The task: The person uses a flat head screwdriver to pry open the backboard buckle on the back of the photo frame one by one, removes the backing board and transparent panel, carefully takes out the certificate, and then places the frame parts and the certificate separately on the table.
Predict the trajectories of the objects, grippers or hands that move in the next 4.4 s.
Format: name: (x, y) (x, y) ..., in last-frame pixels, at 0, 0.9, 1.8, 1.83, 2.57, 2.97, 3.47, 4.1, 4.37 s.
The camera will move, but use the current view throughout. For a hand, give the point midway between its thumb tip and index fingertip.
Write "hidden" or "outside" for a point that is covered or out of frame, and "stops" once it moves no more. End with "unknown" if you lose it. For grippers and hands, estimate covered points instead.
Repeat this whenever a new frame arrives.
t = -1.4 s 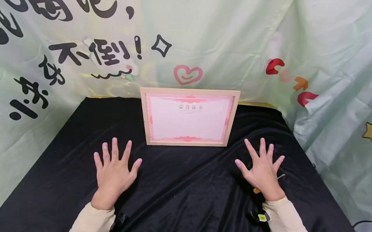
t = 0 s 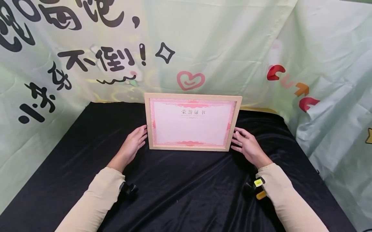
wooden photo frame with certificate: (192, 122) (192, 123) (210, 113) (210, 114) (208, 111) (204, 124) (199, 130) (194, 139) (192, 139)
black backing board with stand: hidden hidden (233, 138) (233, 138) (216, 115) (204, 124) (199, 130) (194, 139) (192, 139)
left hand: (147, 127) (150, 127) (176, 136) (178, 136) (204, 134) (175, 114) (167, 128) (164, 140) (161, 143)
right hand: (238, 130) (237, 129) (256, 100) (254, 100) (214, 125) (202, 141) (208, 148) (217, 157) (216, 161)

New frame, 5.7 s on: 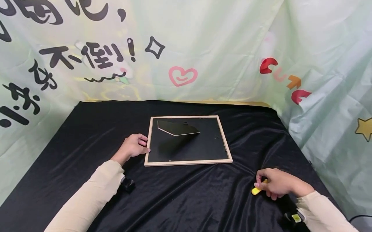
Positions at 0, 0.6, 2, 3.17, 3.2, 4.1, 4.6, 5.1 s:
yellow-handled flat head screwdriver: (263, 186) (253, 157) (225, 136) (227, 144) (227, 144) (226, 138) (234, 139) (215, 147)
right hand: (262, 187) (252, 158) (228, 136) (226, 135) (226, 135) (227, 133) (227, 132) (208, 143)

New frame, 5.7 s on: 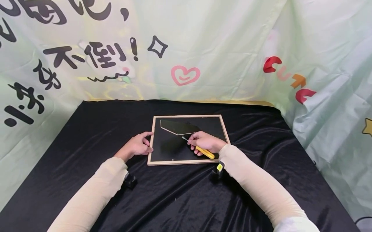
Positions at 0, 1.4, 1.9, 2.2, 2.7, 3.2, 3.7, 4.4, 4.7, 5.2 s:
yellow-handled flat head screwdriver: (199, 148) (178, 134) (174, 131) (173, 132) (171, 134) (176, 136) (177, 135) (179, 138) (191, 146) (214, 150)
left hand: (155, 143) (155, 144) (154, 144) (154, 144) (155, 141) (155, 126) (157, 129) (155, 145) stops
right hand: (191, 145) (171, 129) (168, 130) (166, 131) (164, 131) (169, 131) (170, 130) (172, 134) (180, 144) (203, 151)

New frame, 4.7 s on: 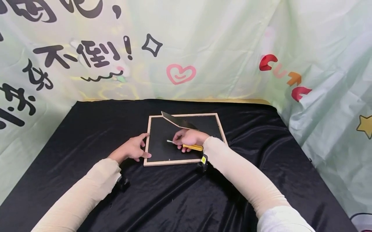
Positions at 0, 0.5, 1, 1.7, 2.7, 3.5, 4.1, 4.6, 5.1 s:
yellow-handled flat head screwdriver: (187, 146) (211, 150) (199, 154) (182, 156) (181, 155) (182, 154) (182, 156) stops
right hand: (177, 144) (200, 151) (190, 155) (182, 159) (182, 157) (183, 157) (183, 159) stops

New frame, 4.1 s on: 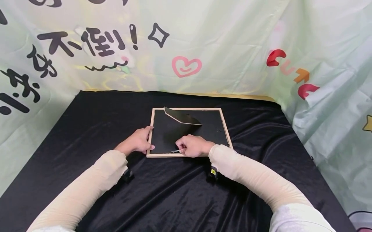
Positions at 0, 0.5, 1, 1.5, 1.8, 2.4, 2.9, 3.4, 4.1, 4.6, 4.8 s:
yellow-handled flat head screwdriver: (185, 150) (185, 150) (187, 151) (231, 143) (239, 146) (243, 159) (242, 158) (248, 162) (252, 142) (253, 139) (252, 138)
right hand: (186, 153) (186, 152) (187, 154) (223, 139) (231, 141) (238, 152) (238, 150) (243, 149) (250, 135) (251, 130) (250, 130)

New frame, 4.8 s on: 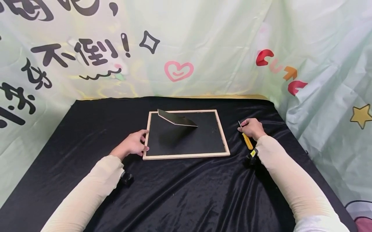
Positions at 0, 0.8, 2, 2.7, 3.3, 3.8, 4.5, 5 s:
wooden photo frame with certificate: (184, 133) (184, 133) (184, 133) (182, 139) (181, 143) stops
black backing board with stand: (184, 133) (184, 133) (183, 137) (182, 136) (182, 133) (182, 123) (217, 115) (235, 106)
left hand: (151, 141) (150, 142) (147, 146) (145, 144) (146, 149) (147, 148) (143, 153) (140, 155)
right hand: (244, 128) (236, 116) (185, 122) (188, 119) (191, 113) (196, 103) (225, 92) (251, 87)

